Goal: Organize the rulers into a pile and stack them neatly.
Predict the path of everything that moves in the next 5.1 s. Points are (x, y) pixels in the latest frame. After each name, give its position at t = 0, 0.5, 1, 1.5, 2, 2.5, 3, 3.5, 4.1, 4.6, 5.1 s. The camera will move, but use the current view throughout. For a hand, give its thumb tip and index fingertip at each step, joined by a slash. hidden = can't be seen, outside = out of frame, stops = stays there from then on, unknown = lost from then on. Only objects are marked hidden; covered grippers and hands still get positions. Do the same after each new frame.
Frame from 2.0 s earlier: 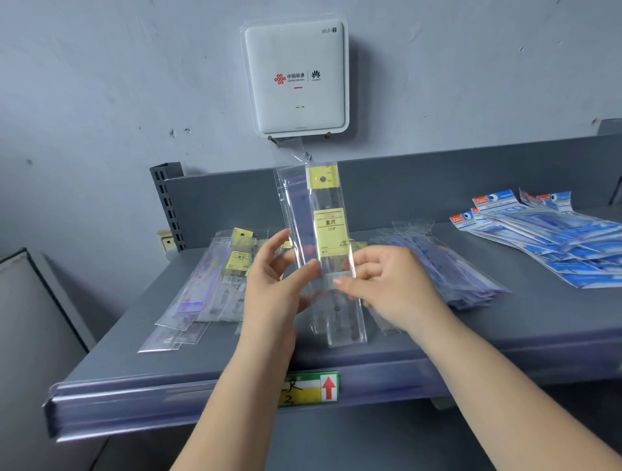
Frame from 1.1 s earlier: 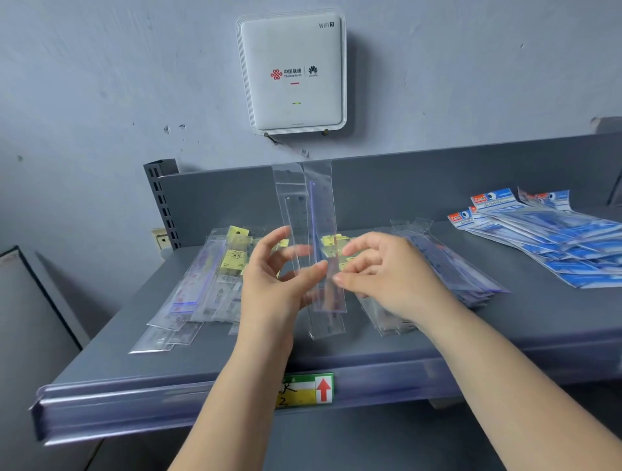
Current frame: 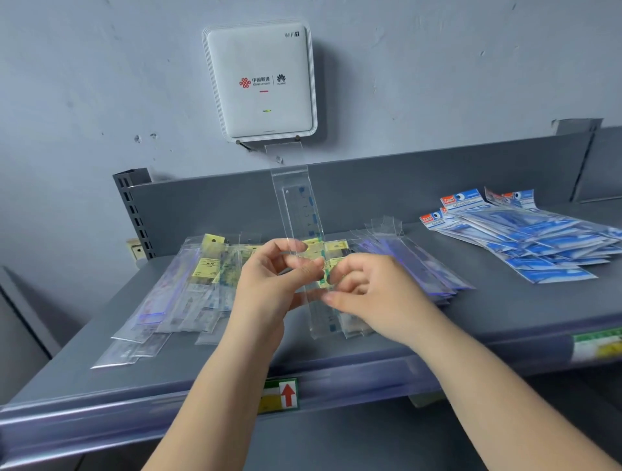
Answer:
clear ruler with blue pattern: (306, 253) (408, 226) hidden hidden hidden hidden hidden hidden hidden hidden hidden
bunch of packaged rulers: (219, 289) (219, 289) (219, 289) (212, 291) (208, 295) (203, 299) (213, 292) (205, 257) (271, 240) (288, 237) (310, 238)
clear ruler in sleeve: hidden hidden hidden hidden hidden hidden hidden (223, 263) (301, 247) (389, 201) (419, 244)
clear ruler with blue pattern: hidden hidden hidden hidden (217, 282) (207, 282) (216, 269) (200, 238) (282, 224) (294, 223) (315, 216)
yellow-label ruler: hidden hidden hidden hidden hidden hidden hidden hidden hidden (293, 232) (318, 234)
yellow-label ruler: hidden hidden hidden hidden hidden hidden hidden hidden hidden (269, 226) (292, 224)
left hand: (324, 262)/(310, 249) (308, 248)/(311, 248) (196, 261)/(197, 255) (196, 280)/(196, 263) (177, 291)/(174, 264) (188, 297)/(188, 266) (203, 287)/(194, 254) (204, 263)/(185, 232) (287, 253)/(260, 224) (298, 253)/(265, 224) (317, 250)/(288, 222)
right hand: (315, 297)/(327, 287) (426, 248)/(429, 244) (260, 277)/(272, 256) (201, 303)/(219, 271) (202, 301)/(222, 275) (192, 305)/(213, 273) (194, 297)/(215, 270) (198, 270)/(217, 227) (300, 236)/(297, 229) (420, 230)/(416, 222) (424, 267)/(439, 251)

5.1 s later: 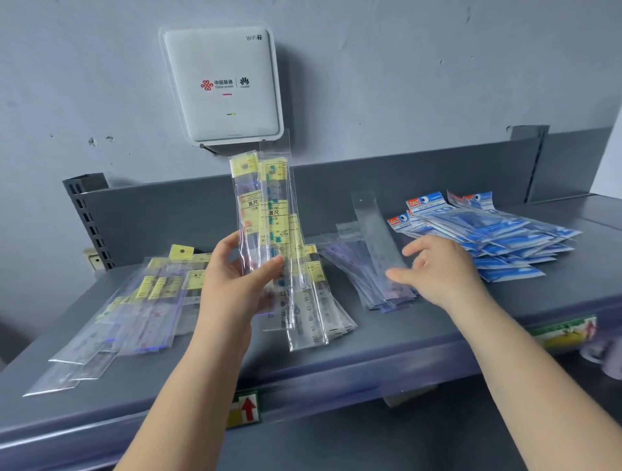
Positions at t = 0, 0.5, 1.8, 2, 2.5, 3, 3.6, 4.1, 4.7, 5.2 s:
bunch of packaged rulers: (274, 245) (266, 245) (266, 245) (266, 246) (244, 245) (253, 249) (256, 246) (256, 249) (227, 248) (218, 254)
clear ruler with blue pattern: (280, 221) (278, 232) (367, 261) (367, 261) hidden hidden hidden hidden hidden hidden
purple ruler in clear sleeve: hidden hidden (267, 264) (265, 265) (252, 262) (270, 246) (374, 265) (354, 266) hidden hidden
yellow-label ruler: (282, 240) (273, 239) (273, 242) (275, 242) (256, 240) (264, 251) (265, 251) (265, 252) (284, 230) (307, 288)
yellow-label ruler: (255, 231) (246, 230) (249, 230) (250, 230) (229, 228) (238, 236) (240, 234) (240, 237) (218, 234) (203, 239)
left hand: (280, 257)/(251, 229) (280, 259)/(253, 233) (278, 259)/(252, 226) (280, 259)/(251, 226) (267, 265)/(240, 231) (263, 262)/(242, 230) (262, 257)/(237, 227) (261, 260)/(238, 228) (234, 264)/(218, 230) (221, 267)/(205, 232)
right hand: (388, 270)/(402, 254) (263, 278)/(291, 250) (391, 270)/(407, 263) (390, 268)/(409, 261) (244, 286)/(272, 249) (272, 259)/(279, 265) (382, 260)/(394, 269) (342, 241)/(353, 244) (267, 267)/(271, 262) (292, 299)/(321, 284)

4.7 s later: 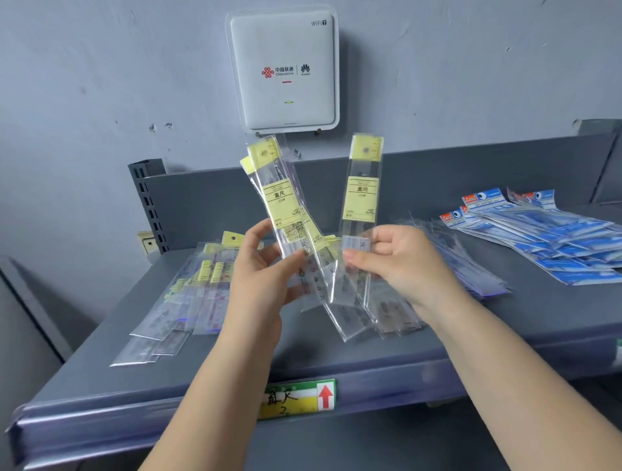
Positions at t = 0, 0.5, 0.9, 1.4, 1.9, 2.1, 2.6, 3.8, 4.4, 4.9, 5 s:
bunch of packaged rulers: (297, 236) (289, 241) (284, 247) (299, 251) (281, 248) (287, 246) hidden hidden hidden hidden hidden
yellow-label ruler: (358, 219) (370, 281) (344, 281) hidden hidden hidden hidden hidden hidden hidden hidden
yellow-label ruler: (291, 221) (277, 225) (271, 231) (308, 225) (354, 264) (348, 281) hidden hidden hidden hidden hidden
yellow-label ruler: (306, 251) (298, 254) (291, 258) (298, 256) (284, 250) (289, 248) (329, 233) (363, 278) hidden hidden hidden
purple ruler in clear sleeve: hidden hidden hidden hidden (271, 214) (277, 210) (276, 224) (449, 261) hidden hidden hidden
bunch of packaged rulers: (212, 286) (212, 286) (212, 286) (212, 286) (212, 286) (212, 286) (212, 286) (212, 286) (212, 286) (205, 293) (199, 292)
left hand: (305, 252)/(288, 218) (291, 254)/(277, 219) (284, 257)/(270, 225) (304, 258)/(287, 223) (289, 253)/(269, 222) (294, 254)/(281, 226) (290, 251)/(287, 235) (343, 251)/(345, 240) (187, 269)/(184, 256) (172, 293)/(174, 274) (175, 294)/(172, 268)
right hand: (338, 257)/(342, 252) (357, 291)/(382, 277) (321, 275)/(349, 276) (305, 257)/(311, 255) (351, 275)/(363, 276) (339, 267)/(351, 251) (320, 261)/(330, 241) (462, 263)/(465, 251) (236, 289)/(245, 264) (190, 313)/(201, 277) (183, 314)/(194, 276)

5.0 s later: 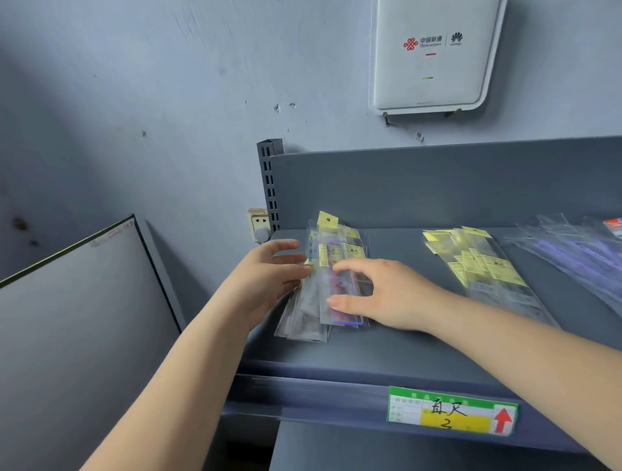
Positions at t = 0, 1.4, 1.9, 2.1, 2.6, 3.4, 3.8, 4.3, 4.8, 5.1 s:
bunch of packaged rulers: (328, 275) (384, 232) (489, 231) (520, 233) (542, 235) (437, 236) (418, 234) (478, 229) (480, 231) (510, 228)
purple ruler in clear sleeve: hidden (411, 228) (539, 214) (621, 206) outside hidden hidden hidden hidden hidden
yellow-label ruler: hidden hidden (495, 214) (534, 216) (555, 220) (537, 202) (513, 288) hidden hidden hidden
yellow-label ruler: hidden (363, 232) (468, 228) (500, 232) (517, 232) (421, 233) (402, 233) (463, 224) (527, 218) outside
purple ruler in clear sleeve: hidden hidden hidden hidden hidden (486, 238) (463, 242) (522, 238) (527, 235) (569, 238)
yellow-label ruler: hidden hidden hidden hidden hidden hidden hidden hidden (464, 226) (484, 223)
left hand: (307, 274)/(302, 248) (401, 244)/(380, 215) (499, 255)/(492, 210) (531, 256)/(531, 212) (547, 258)/(542, 213) (447, 252)/(434, 216) (428, 251)/(413, 213) (490, 250)/(471, 216) (491, 258)/(491, 220) (514, 255)/(502, 212)
right hand: (323, 296)/(324, 259) (397, 267)/(412, 205) (518, 257)/(539, 233) (595, 249)/(614, 235) outside (521, 243)/(541, 246) (493, 287)/(536, 282) (466, 276)/(495, 269) (519, 257)/(520, 233) outside

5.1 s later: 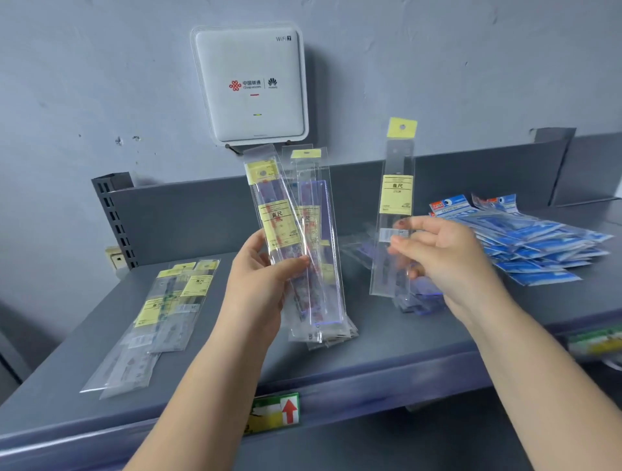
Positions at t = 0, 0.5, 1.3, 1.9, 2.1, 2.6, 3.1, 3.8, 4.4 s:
bunch of packaged rulers: (298, 243) (292, 241) (276, 247) (278, 243) (286, 242) (288, 244) (265, 256) (287, 249) (245, 258)
yellow-label ruler: (395, 209) (407, 235) hidden hidden hidden hidden hidden hidden hidden
purple ruler in clear sleeve: (319, 248) (315, 244) (292, 280) (329, 252) (398, 230) (433, 266) hidden hidden hidden
purple ruler in clear sleeve: hidden hidden hidden hidden (279, 229) (286, 229) (345, 196) (395, 261) hidden
yellow-label ruler: (284, 241) (278, 237) (263, 242) (267, 245) (277, 244) (277, 244) (260, 256) (283, 244) (283, 232)
yellow-label ruler: hidden hidden hidden hidden hidden hidden (277, 256) (297, 248) (253, 258)
left hand: (307, 264)/(298, 229) (301, 259)/(293, 228) (294, 262)/(284, 233) (296, 257)/(281, 231) (305, 255)/(292, 228) (310, 256)/(295, 232) (280, 263)/(274, 239) (303, 254)/(295, 232) (251, 265)/(244, 235)
right hand: (391, 240)/(390, 227) (412, 255)/(412, 246) (290, 248)/(299, 255) (325, 256)/(321, 262) (396, 220)/(401, 225) (289, 292)/(318, 261) (338, 243)/(354, 234) (387, 256)/(405, 245) (282, 261)/(295, 253)

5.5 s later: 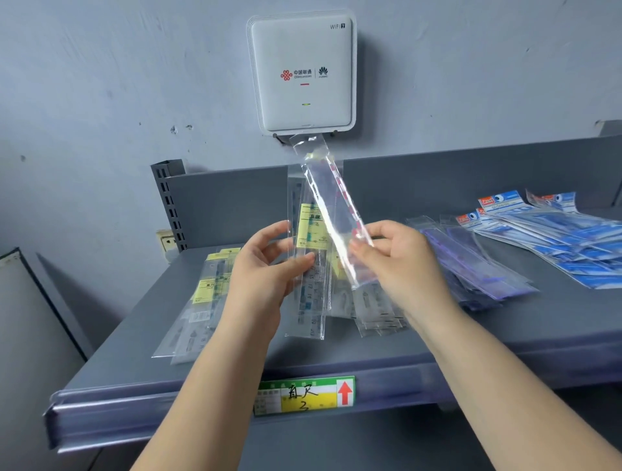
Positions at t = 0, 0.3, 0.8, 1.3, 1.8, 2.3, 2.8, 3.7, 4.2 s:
bunch of packaged rulers: (309, 248) (341, 235) (367, 237) (319, 236) (289, 246) (341, 243) hidden hidden hidden
clear ruler with red pattern: (335, 214) (450, 199) (468, 261) hidden hidden hidden hidden hidden hidden
clear ruler with blue pattern: (309, 243) (346, 226) (375, 230) (345, 225) (420, 202) hidden hidden hidden hidden
yellow-label ruler: (311, 245) (340, 237) (367, 239) (319, 238) (294, 248) (350, 243) (364, 247) (369, 277) hidden
clear ruler with blue pattern: hidden (320, 234) (347, 230) (297, 234) (265, 241) (321, 235) (282, 251) (458, 242) hidden
left hand: (313, 258)/(296, 224) (344, 245)/(329, 214) (373, 244)/(364, 211) (334, 250)/(323, 224) (298, 253)/(289, 229) (355, 251)/(340, 230) (293, 243)/(291, 234) (348, 237)/(348, 224) (211, 268)/(211, 259)
right hand: (349, 241)/(349, 237) (477, 225)/(466, 226) (482, 258)/(495, 246) (333, 267)/(358, 256) (408, 235)/(423, 228) (385, 255)/(400, 244) (356, 260)/(368, 247) (463, 261)/(476, 252) (290, 271)/(302, 260)

